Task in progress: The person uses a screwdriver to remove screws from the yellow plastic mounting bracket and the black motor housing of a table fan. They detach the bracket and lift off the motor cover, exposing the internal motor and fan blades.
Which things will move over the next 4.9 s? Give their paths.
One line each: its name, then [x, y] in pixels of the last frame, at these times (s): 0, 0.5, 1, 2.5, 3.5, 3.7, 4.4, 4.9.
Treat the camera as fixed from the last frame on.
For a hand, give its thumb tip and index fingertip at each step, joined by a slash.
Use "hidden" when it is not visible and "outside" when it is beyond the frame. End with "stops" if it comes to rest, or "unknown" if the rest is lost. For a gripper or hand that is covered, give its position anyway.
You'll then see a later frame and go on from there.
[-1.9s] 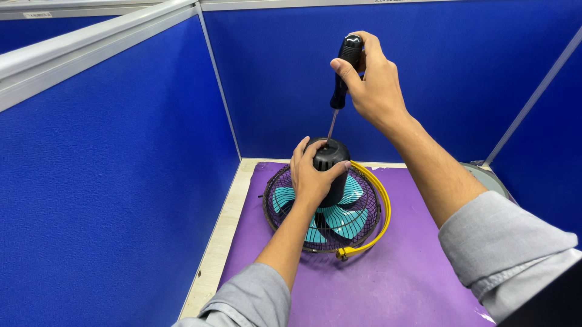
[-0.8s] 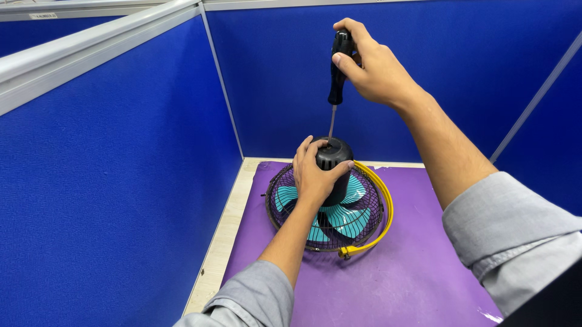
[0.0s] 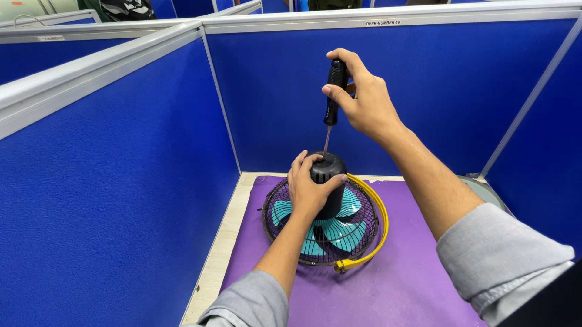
black-handled screwdriver: [332, 111] [332, 111] [332, 111] [330, 109] [327, 112] stops
right hand: [324, 89]/[332, 55] [327, 88]/[336, 54] [327, 88]/[336, 54] [322, 78]/[328, 55] [319, 81]/[322, 58] [308, 84]/[304, 58] [309, 79]/[318, 55] [312, 80]/[322, 56]

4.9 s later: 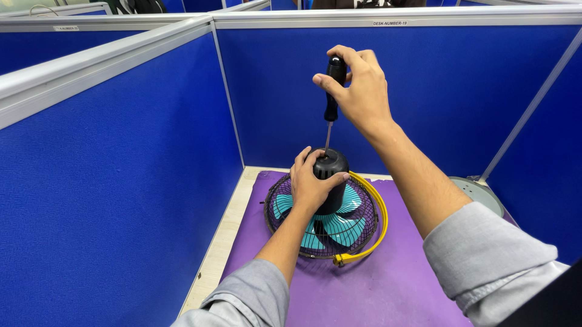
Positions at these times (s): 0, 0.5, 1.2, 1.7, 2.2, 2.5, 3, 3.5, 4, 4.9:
right hand: [321, 75]/[333, 51] [323, 77]/[338, 57] [338, 73]/[341, 44] [330, 82]/[339, 55] [335, 81]/[337, 53] [336, 80]/[342, 56] [342, 74]/[342, 53] [344, 73]/[342, 52] [342, 67]/[343, 44] [331, 88]/[341, 55]

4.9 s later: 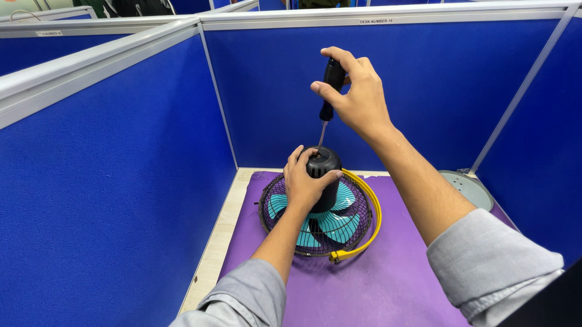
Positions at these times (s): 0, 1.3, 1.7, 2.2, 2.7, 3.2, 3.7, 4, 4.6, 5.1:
black-handled screwdriver: [327, 108] [413, 243] [392, 286] [383, 228] [363, 116] [351, 113] [349, 112] [347, 110] [343, 110] [341, 108]
left hand: [340, 176]/[316, 153] [336, 194]/[289, 163] [333, 194]/[294, 167] [335, 196]/[296, 166] [337, 173]/[318, 154] stops
right hand: [319, 85]/[327, 52] [434, 217]/[442, 215] [411, 259]/[421, 257] [410, 199]/[403, 210] [382, 84]/[393, 79] [362, 84]/[375, 74] [358, 83]/[375, 70] [354, 82]/[370, 67] [349, 83]/[363, 64] [344, 81]/[357, 63]

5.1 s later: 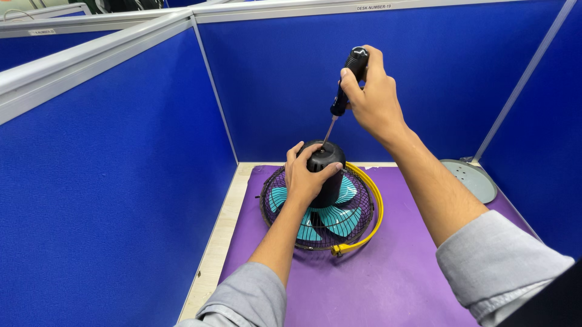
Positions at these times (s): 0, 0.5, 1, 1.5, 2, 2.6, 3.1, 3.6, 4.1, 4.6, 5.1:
black-handled screwdriver: [342, 100] [334, 100] [336, 101] [338, 103] [339, 102] [337, 103] [338, 103] [362, 103] [416, 219] [383, 286] [378, 290]
black motor cover: [326, 173] [327, 174] [327, 175] [326, 174] [325, 174] [324, 174] [324, 175] [324, 173] [324, 177] [325, 167] [325, 149]
left hand: [340, 167]/[320, 147] [341, 168]/[321, 149] [341, 169]/[321, 150] [340, 169]/[320, 151] [340, 169]/[320, 150] [340, 169]/[319, 149] [338, 169]/[319, 151] [338, 168]/[319, 150] [341, 179]/[302, 144] [339, 191]/[295, 160] [344, 172]/[291, 142]
right hand: [344, 72]/[357, 53] [335, 71]/[340, 43] [327, 79]/[339, 43] [333, 76]/[342, 43] [343, 71]/[349, 36] [333, 77]/[343, 45] [341, 77]/[349, 41] [370, 76]/[393, 46] [448, 205]/[451, 207] [406, 265]/[414, 271] [394, 266]/[415, 273]

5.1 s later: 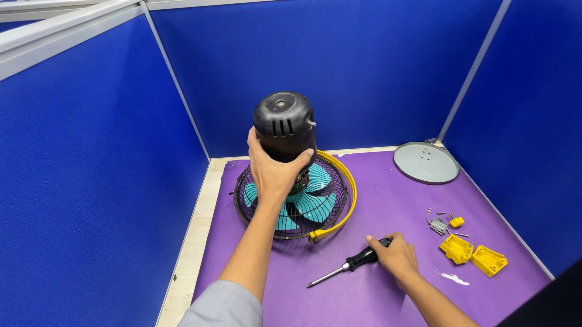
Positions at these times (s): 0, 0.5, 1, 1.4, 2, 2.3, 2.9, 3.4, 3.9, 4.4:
black-handled screwdriver: [353, 263] [355, 262] [355, 262] [365, 259] [364, 258] [364, 257] [363, 254] [354, 258] [351, 260] [372, 254]
black motor cover: [286, 130] [374, 171] [402, 202] [395, 160] [381, 149] [411, 139] [438, 141] [426, 142] stops
left hand: [310, 152]/[254, 124] [389, 210]/[335, 158] [398, 240]/[373, 185] [370, 275]/[363, 255] [365, 273]/[362, 258] [365, 273]/[362, 256] [363, 271]/[361, 255] [354, 268]/[353, 259] [280, 219]/[274, 241] [280, 204]/[281, 214]
right hand: [366, 239]/[387, 243] [386, 237]/[390, 195] [382, 240]/[417, 202] [378, 184]/[417, 161] [366, 173]/[400, 152] [391, 163]/[434, 143] [420, 165]/[473, 153] [364, 255]/[367, 257] [372, 239]/[373, 249] [389, 235]/[388, 248]

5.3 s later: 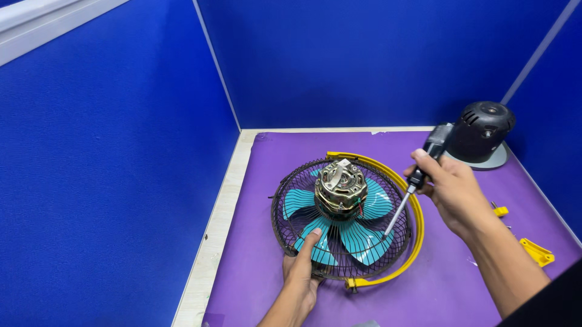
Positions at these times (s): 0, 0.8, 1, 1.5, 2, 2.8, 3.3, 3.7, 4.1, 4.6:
black-handled screwdriver: [417, 178] [393, 108] [393, 113] [376, 121] [374, 117] [379, 114] [381, 115] [384, 107] [383, 108] [383, 112]
left hand: [317, 232]/[310, 230] [375, 181]/[355, 156] [372, 174]/[359, 165] [366, 173]/[358, 167] stops
right hand: [420, 153]/[413, 163] [390, 100]/[397, 94] [388, 105]/[395, 98] [375, 121]/[375, 108] [364, 126]/[375, 99] [372, 108]/[377, 98] [369, 108]/[380, 102] [374, 100]/[392, 92] [386, 97]/[379, 90] [381, 104]/[378, 90]

